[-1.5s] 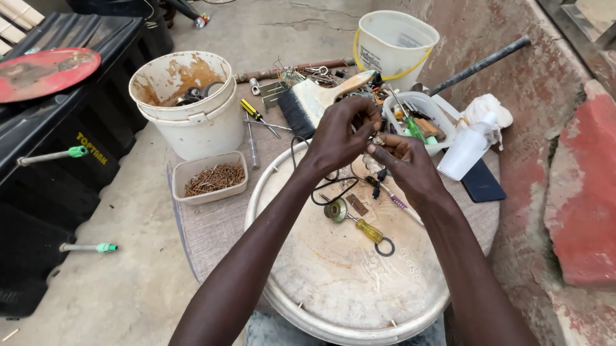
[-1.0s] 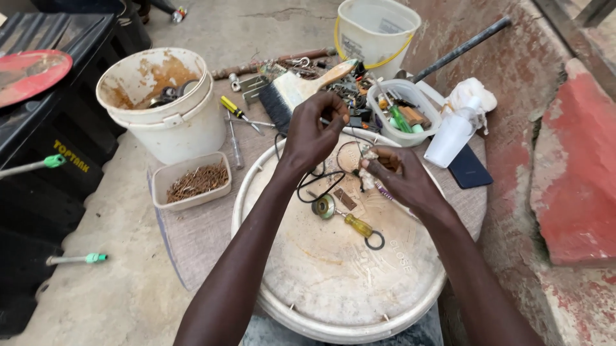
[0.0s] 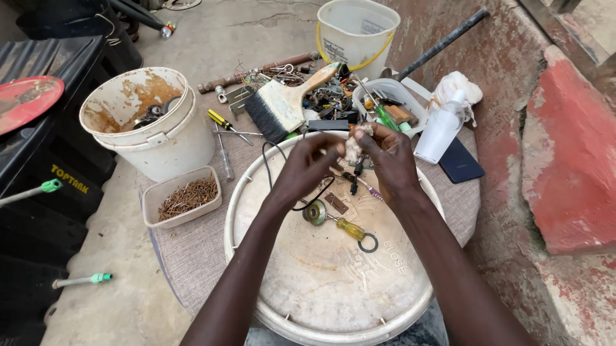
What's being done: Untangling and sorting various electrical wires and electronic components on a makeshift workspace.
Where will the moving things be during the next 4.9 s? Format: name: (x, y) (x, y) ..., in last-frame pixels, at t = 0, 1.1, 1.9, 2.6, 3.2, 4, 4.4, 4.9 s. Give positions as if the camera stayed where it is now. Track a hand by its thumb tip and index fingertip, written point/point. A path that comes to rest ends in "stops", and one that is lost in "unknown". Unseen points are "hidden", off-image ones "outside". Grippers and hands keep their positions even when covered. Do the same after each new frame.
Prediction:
black cable: (289, 187) (289, 187) (308, 175) (308, 103) (279, 95) (321, 115) (286, 100) (278, 90)
small green circuit board with wire: (358, 133) (372, 161) (356, 151) stops
small dirty white rag: (352, 150) hidden (406, 166) stops
left hand: (344, 146)/(348, 143) (358, 171)/(363, 165) (295, 183)/(294, 173) (310, 80)/(325, 51) (268, 66)/(286, 74) (321, 98)/(326, 104) (277, 81)/(294, 102) (290, 99)/(295, 100)
right hand: (355, 132)/(351, 129) (379, 169)/(367, 165) (337, 185)/(330, 183) (320, 99)/(316, 96) (279, 145)/(274, 138) (336, 99)/(321, 96) (302, 127)/(293, 106) (328, 116)/(323, 116)

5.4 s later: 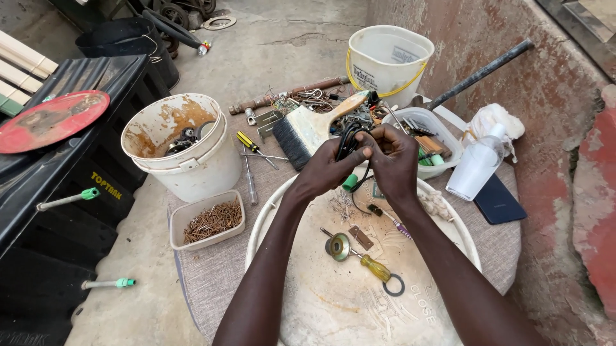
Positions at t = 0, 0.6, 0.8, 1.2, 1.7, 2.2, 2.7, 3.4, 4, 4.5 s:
black cable: (349, 144) (317, 137) (297, 138) (313, 136) (336, 142) (350, 144) (342, 140) (374, 149) (384, 171) (377, 152)
left hand: (366, 149)/(363, 158) (336, 141)/(338, 140) (307, 133)/(310, 136) (329, 135)/(335, 136) (364, 154)/(352, 164) (376, 147)/(364, 137) (362, 136)/(367, 140) (383, 169)/(383, 169) (394, 179)/(382, 181) (374, 164)/(374, 172)
right hand: (364, 131)/(362, 143) (365, 139)/(358, 134) (346, 182)/(332, 164) (355, 151)/(352, 151) (367, 142)/(357, 129) (371, 134)/(361, 125) (368, 143)/(355, 123) (377, 131)/(372, 134) (424, 110)/(408, 127) (392, 119)/(385, 122)

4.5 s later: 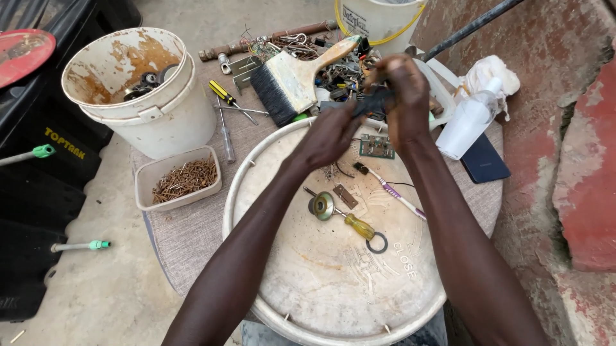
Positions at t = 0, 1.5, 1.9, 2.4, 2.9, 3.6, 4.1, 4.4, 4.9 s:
black cable: (368, 104) (327, 73) (335, 85) (382, 114) (379, 111) (359, 90) (344, 89) (335, 80) (338, 98)
thin dark tie wire: (406, 185) (344, 87) hidden hidden hidden hidden hidden hidden hidden
left hand: (363, 119)/(362, 127) (322, 86)/(329, 99) (322, 79)/(328, 115) (380, 118)/(372, 127) (373, 116)/(381, 111) (347, 101)/(354, 63) (336, 94)/(347, 73) (325, 90)/(336, 84) (335, 108)/(349, 103)
right hand: (388, 64)/(378, 68) (358, 89)/(356, 83) (354, 89)/(345, 84) (410, 68)/(403, 61) (403, 55)/(395, 50) (358, 91)/(354, 86) (353, 96)/(344, 88) (341, 108)/(339, 102) (339, 98)/(341, 101)

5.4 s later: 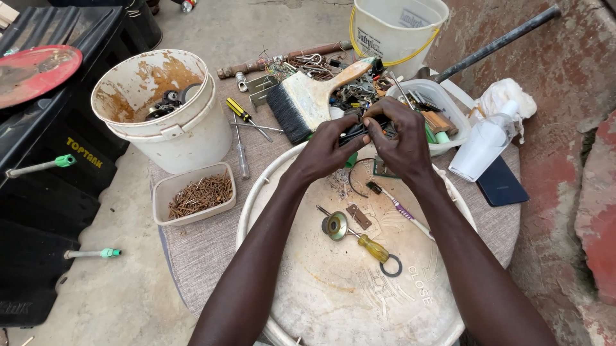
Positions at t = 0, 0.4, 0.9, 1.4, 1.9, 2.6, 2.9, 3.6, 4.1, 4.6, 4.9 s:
black cable: (358, 130) (360, 130) (360, 132) (369, 140) (374, 113) (367, 104) (370, 107) (370, 109) (346, 115) (356, 114) (362, 112)
left hand: (371, 134)/(373, 123) (370, 133)/(373, 126) (368, 138)/(372, 118) (376, 142)/(382, 125) (365, 115)/(366, 105) (357, 108)/(362, 108) (362, 109)/(366, 110) (367, 117)/(371, 112) (347, 109)/(353, 104) (355, 114)/(365, 107) (359, 116)/(370, 115)
right hand: (368, 112)/(362, 119) (370, 113)/(364, 117) (373, 118)/(371, 120) (376, 124)/(374, 124) (372, 116)/(369, 114) (368, 113)/(364, 118) (369, 115)/(365, 121) (370, 115)/(368, 123) (376, 110)/(368, 101) (365, 117)/(364, 114) (370, 118)/(369, 117)

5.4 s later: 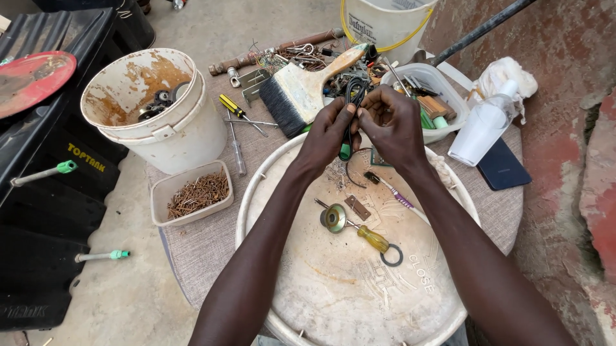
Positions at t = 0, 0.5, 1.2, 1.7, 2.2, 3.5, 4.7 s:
black cable: (353, 106) (337, 93) (355, 104) (332, 112) (351, 104) (341, 99) (334, 101)
thin dark tie wire: (356, 105) (354, 100) (347, 102) (343, 103) hidden hidden (339, 102)
left hand: (351, 106)/(363, 113) (334, 99)/(346, 109) (350, 107)/(351, 125) (324, 97)/(344, 106) (336, 102)/(353, 91) (353, 111)/(361, 89) (335, 94)/(341, 94)
right hand: (358, 110)/(358, 108) (373, 98)/(357, 108) (354, 119)/(353, 127) (364, 101)/(351, 108) (354, 106)/(346, 116) (361, 109)/(355, 118) (348, 113)/(345, 97)

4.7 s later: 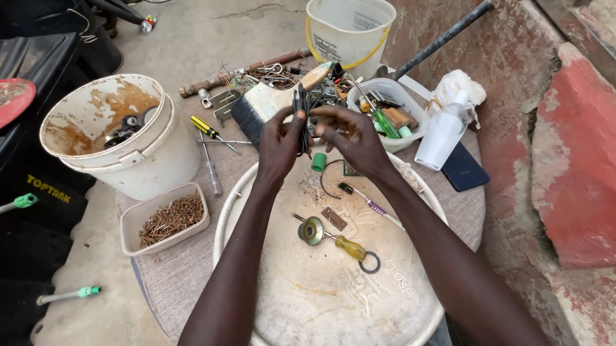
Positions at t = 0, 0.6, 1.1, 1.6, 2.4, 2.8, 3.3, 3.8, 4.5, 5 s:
black cable: (301, 117) (307, 119) (306, 117) (311, 112) (302, 107) (301, 107) (287, 105) (299, 111) (317, 110) (327, 106)
translucent plastic bottle: (442, 135) (442, 135) (442, 135) (442, 135) (439, 135) (439, 146) stops
left hand: (301, 111)/(308, 110) (306, 116)/(310, 117) (304, 114)/(310, 111) (308, 117)/(312, 101) (299, 115)/(300, 104) (296, 111)/(300, 103) (288, 111)/(298, 108) (314, 130)/(307, 103) (319, 126)/(326, 120) (317, 123)/(324, 141)
right hand: (315, 127)/(311, 113) (310, 145)/(310, 139) (316, 127)/(313, 140) (314, 133)/(311, 149) (437, 133)/(481, 108) (424, 156)/(444, 137) (423, 163)/(458, 128) (369, 150)/(381, 108) (301, 108)/(296, 115) (327, 68)/(321, 78)

